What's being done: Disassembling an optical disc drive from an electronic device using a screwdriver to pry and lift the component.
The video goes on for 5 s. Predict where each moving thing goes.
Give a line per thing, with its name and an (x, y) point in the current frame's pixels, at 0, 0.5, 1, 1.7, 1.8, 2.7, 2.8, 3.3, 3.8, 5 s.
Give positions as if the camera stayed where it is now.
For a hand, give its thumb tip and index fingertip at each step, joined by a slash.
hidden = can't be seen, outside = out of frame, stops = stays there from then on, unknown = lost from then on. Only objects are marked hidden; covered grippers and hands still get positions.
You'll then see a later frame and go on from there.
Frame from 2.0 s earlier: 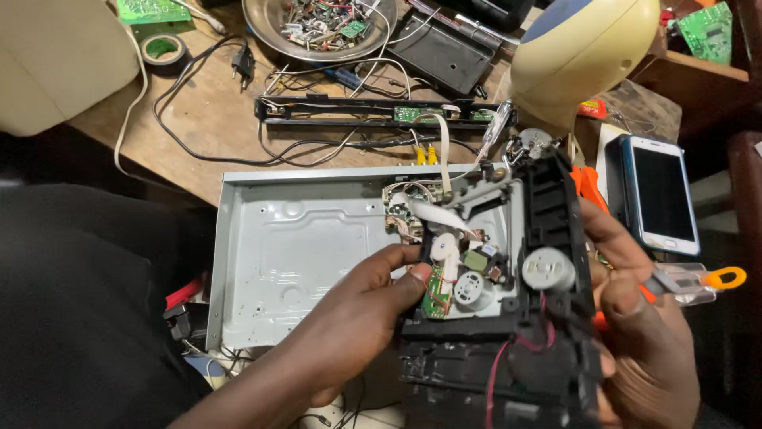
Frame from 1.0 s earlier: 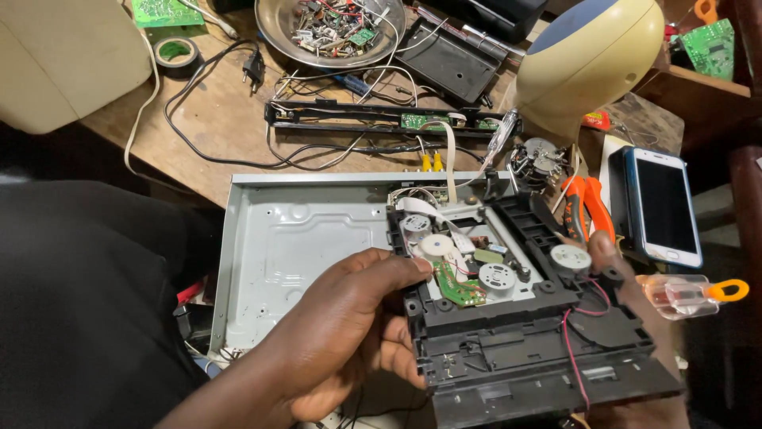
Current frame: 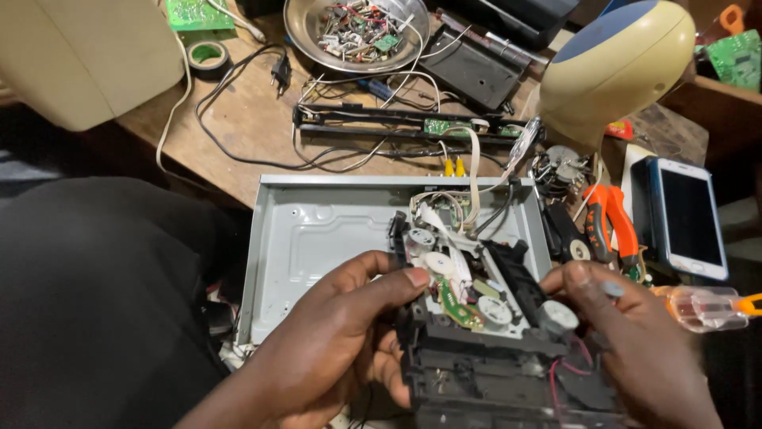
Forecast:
black optical disc drive mechanism: (488, 331) (467, 330) (495, 344) (499, 335) (501, 336) (482, 337) (478, 329) (461, 322) (465, 321) (451, 302)
orange and grey precision screwdriver: (610, 292) (593, 303) (471, 238) hidden hidden (494, 194) (489, 224) (489, 266) (508, 247) (563, 227)
left hand: (423, 270)/(413, 287) (400, 280)/(398, 292) (429, 296)/(402, 313) (441, 295)/(436, 291) (444, 295)/(435, 296) (433, 294)/(431, 298) (433, 290)/(430, 291) (417, 273)/(413, 256) (425, 280)/(440, 252) (391, 251)/(373, 248)
right hand: (575, 268)/(544, 296) (536, 279)/(537, 300) (442, 259)/(425, 225) (457, 227)/(449, 222) (454, 221)/(452, 229) (452, 209)/(454, 192) (472, 243)/(443, 225) (506, 270)/(448, 241) (507, 261)/(460, 192) (498, 216)/(505, 216)

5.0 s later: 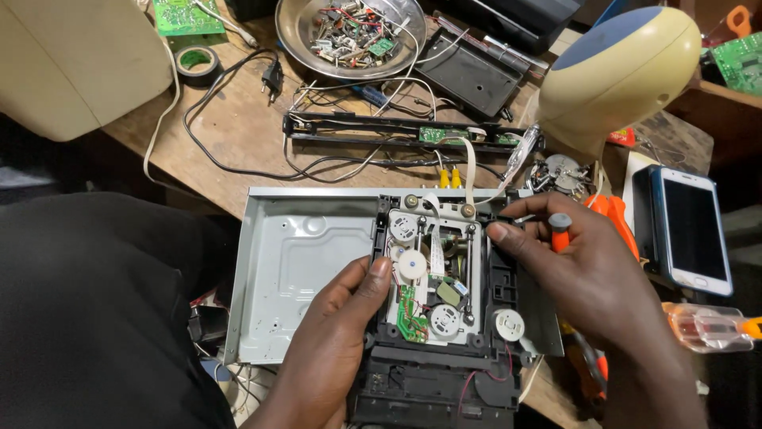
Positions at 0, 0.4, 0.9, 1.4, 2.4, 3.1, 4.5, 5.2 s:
black optical disc drive mechanism: (443, 316) (447, 310) (449, 310) (450, 314) (453, 316) (459, 309) stops
orange and grey precision screwdriver: (560, 241) (563, 242) (568, 246) (567, 268) (567, 279) (579, 269) stops
left hand: (381, 264)/(365, 256) (383, 269)/(410, 271) (385, 264)/(416, 254) (383, 266)/(412, 272) (386, 265)/(415, 267) (393, 262)/(415, 277) (401, 266)/(395, 300) (410, 287)/(411, 292)
right hand: (492, 228)/(500, 227) (495, 230)/(503, 217) (501, 236)/(503, 218) (504, 268)/(498, 209) (508, 281)/(516, 209) (523, 263)/(508, 209) stops

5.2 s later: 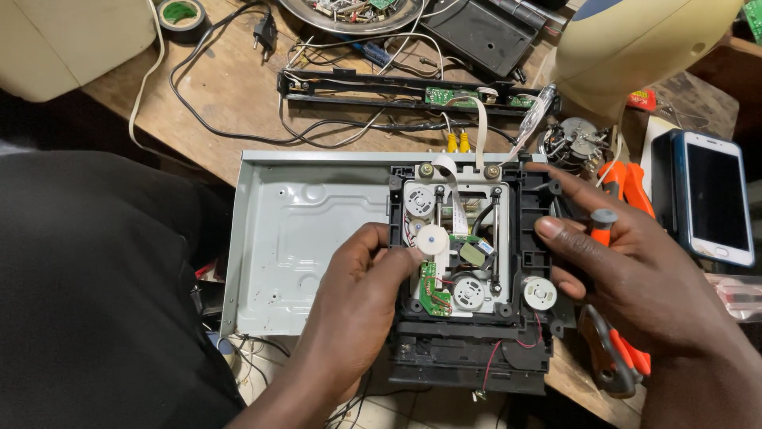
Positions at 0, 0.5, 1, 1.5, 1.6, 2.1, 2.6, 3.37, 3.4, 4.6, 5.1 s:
left hand: (418, 252)/(418, 258) (416, 235)/(412, 263) (423, 251)/(428, 253) (419, 239)/(409, 270) (421, 243)/(403, 269) (413, 236)/(391, 273) (422, 252)/(403, 272) (422, 252)/(410, 267) (419, 250)/(410, 267) (420, 239)/(400, 274) (425, 241)/(400, 271)

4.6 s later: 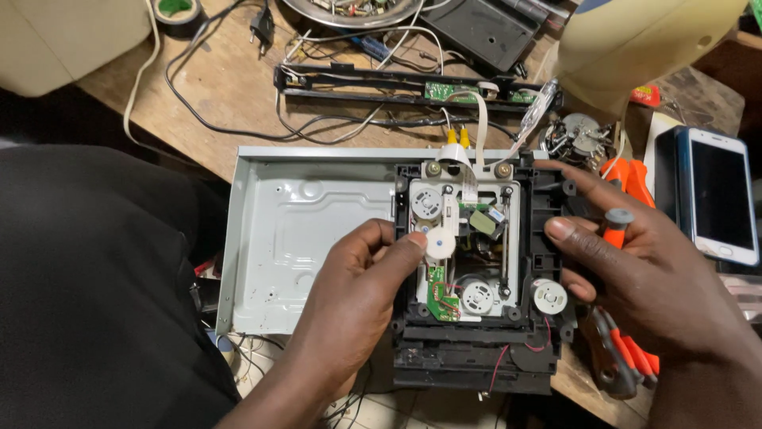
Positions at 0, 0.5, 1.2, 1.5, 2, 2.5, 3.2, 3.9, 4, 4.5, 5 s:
black optical disc drive mechanism: (477, 280) (480, 282) (474, 278) (470, 276) (473, 273) (467, 275) (455, 271) (460, 264) (461, 265) (456, 265) (455, 265)
orange and grey precision screwdriver: (614, 236) (612, 235) (609, 231) (606, 234) (611, 230) (608, 232) (653, 244) (642, 295) (613, 293) (592, 292) (575, 313)
left hand: (418, 236)/(397, 271) (423, 238)/(397, 268) (416, 233)/(408, 261) (411, 226)/(409, 259) (417, 236)/(433, 227) (410, 231)/(423, 234) (407, 223)/(417, 230) (415, 217)/(421, 234) (416, 218)/(423, 232) (414, 218)/(420, 233) (412, 218)/(423, 227)
right hand: (552, 227)/(530, 165) (553, 225)/(538, 161) (547, 225)/(530, 163) (544, 224)/(522, 166) (550, 222)/(535, 160) (545, 226)/(535, 160) (659, 187)/(606, 206) (586, 258)/(676, 247) (554, 262)/(657, 250) (536, 258)/(628, 256) (507, 268)/(543, 319)

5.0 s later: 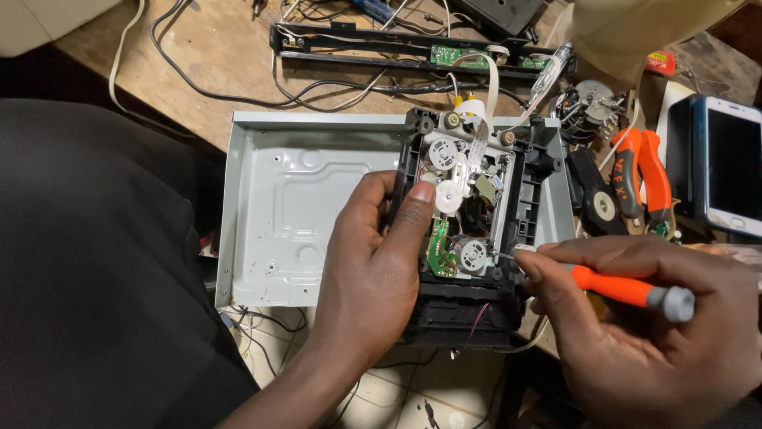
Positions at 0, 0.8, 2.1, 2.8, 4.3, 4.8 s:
black optical disc drive mechanism: (470, 236) (469, 241) (474, 240) (474, 243) (483, 249) (487, 274)
orange and grey precision screwdriver: (599, 284) (592, 278) (596, 277) (585, 275) (650, 217) (631, 215)
left hand: (426, 186)/(436, 197) (423, 186)/(432, 203) (421, 188)/(434, 202) (420, 188)/(434, 202) (409, 177)/(421, 213) (406, 181)/(421, 227)
right hand: (527, 238)/(564, 290) (530, 261)/(604, 259) (542, 267)/(615, 257) (537, 283)/(607, 233) (575, 238)/(600, 262) (561, 236)/(585, 251)

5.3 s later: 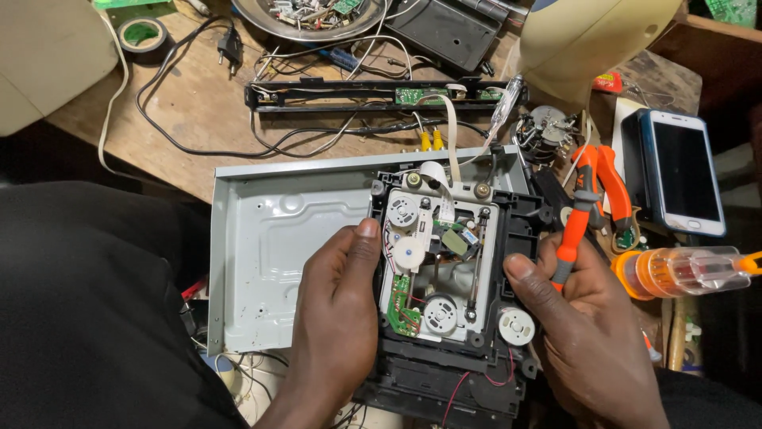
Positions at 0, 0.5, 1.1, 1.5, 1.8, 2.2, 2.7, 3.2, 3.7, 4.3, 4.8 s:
black optical disc drive mechanism: (452, 303) (454, 290) (450, 289) (451, 282) (448, 281) (448, 280) (447, 281) (444, 275) (442, 274) (435, 272) (432, 273)
orange and grey precision screwdriver: (573, 235) (581, 230) (675, 258) (692, 292) (678, 295) (645, 289) (638, 279) (614, 285) (609, 285) (678, 280) (634, 264)
left hand: (371, 224)/(407, 250) (381, 218)/(404, 245) (372, 220)/(401, 250) (370, 217)/(394, 251) (370, 219)/(401, 236) (371, 218)/(393, 246) (371, 219)/(387, 244) (367, 215)/(397, 234) (366, 214)/(368, 259) (358, 214)/(383, 209) (362, 208)/(387, 227)
right hand: (516, 262)/(540, 275) (525, 254)/(550, 272) (623, 269)/(617, 294) (684, 285)/(646, 254) (638, 263)/(660, 260) (587, 252)/(601, 259) (582, 253)/(555, 256) (556, 267)/(561, 259) (553, 262)/(541, 261) (654, 266)/(606, 261) (599, 247)/(575, 249)

